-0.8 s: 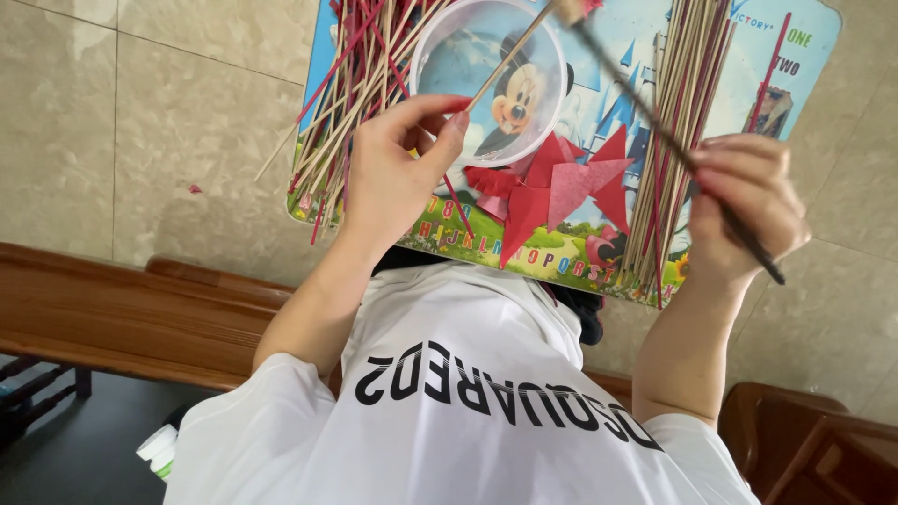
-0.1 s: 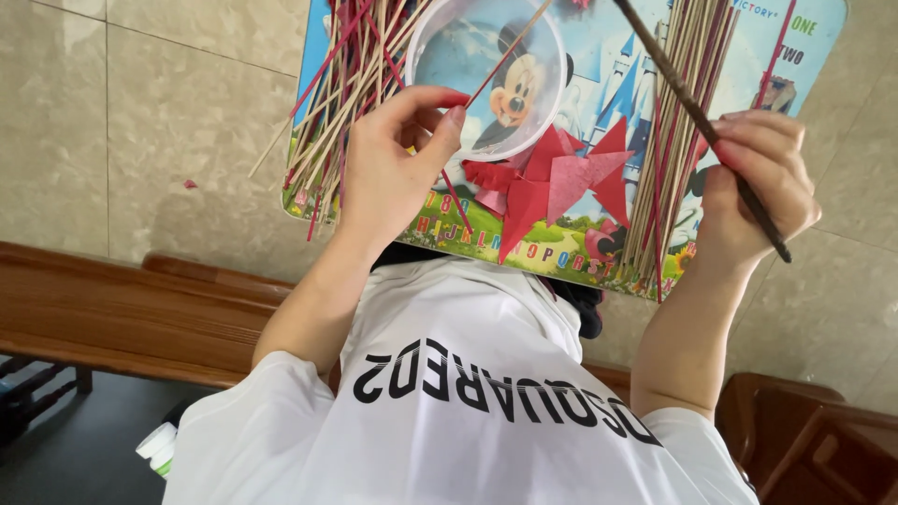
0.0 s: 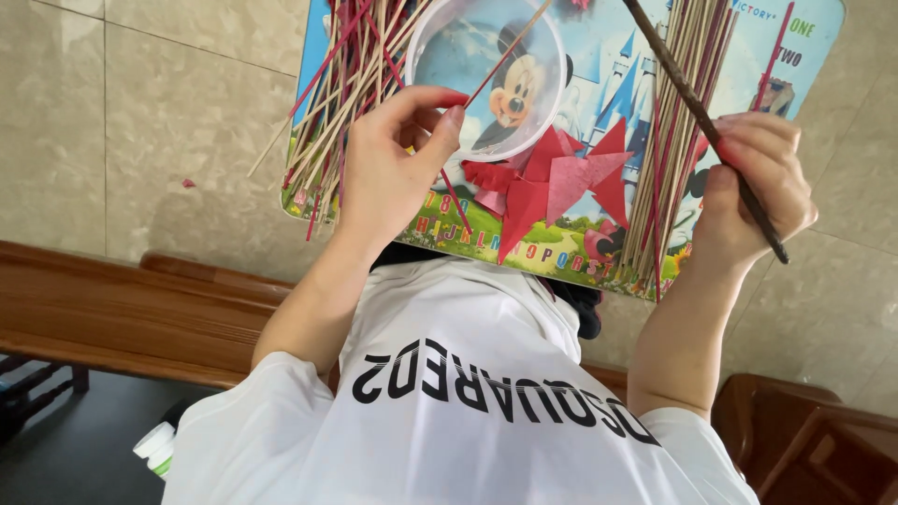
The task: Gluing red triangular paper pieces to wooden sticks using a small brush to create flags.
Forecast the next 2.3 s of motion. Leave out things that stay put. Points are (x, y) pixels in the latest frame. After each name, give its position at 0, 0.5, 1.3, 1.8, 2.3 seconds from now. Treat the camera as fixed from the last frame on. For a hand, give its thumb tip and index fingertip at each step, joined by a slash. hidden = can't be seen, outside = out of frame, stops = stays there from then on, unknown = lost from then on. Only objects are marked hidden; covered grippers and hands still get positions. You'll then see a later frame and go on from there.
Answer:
small dark-handled brush: (695, 107) (722, 93) (667, 137) (682, 104) (738, 80)
right hand: (710, 151)/(723, 143) (746, 152)/(743, 144) (697, 173)/(698, 164) (697, 143)/(704, 137) (760, 125)/(770, 112)

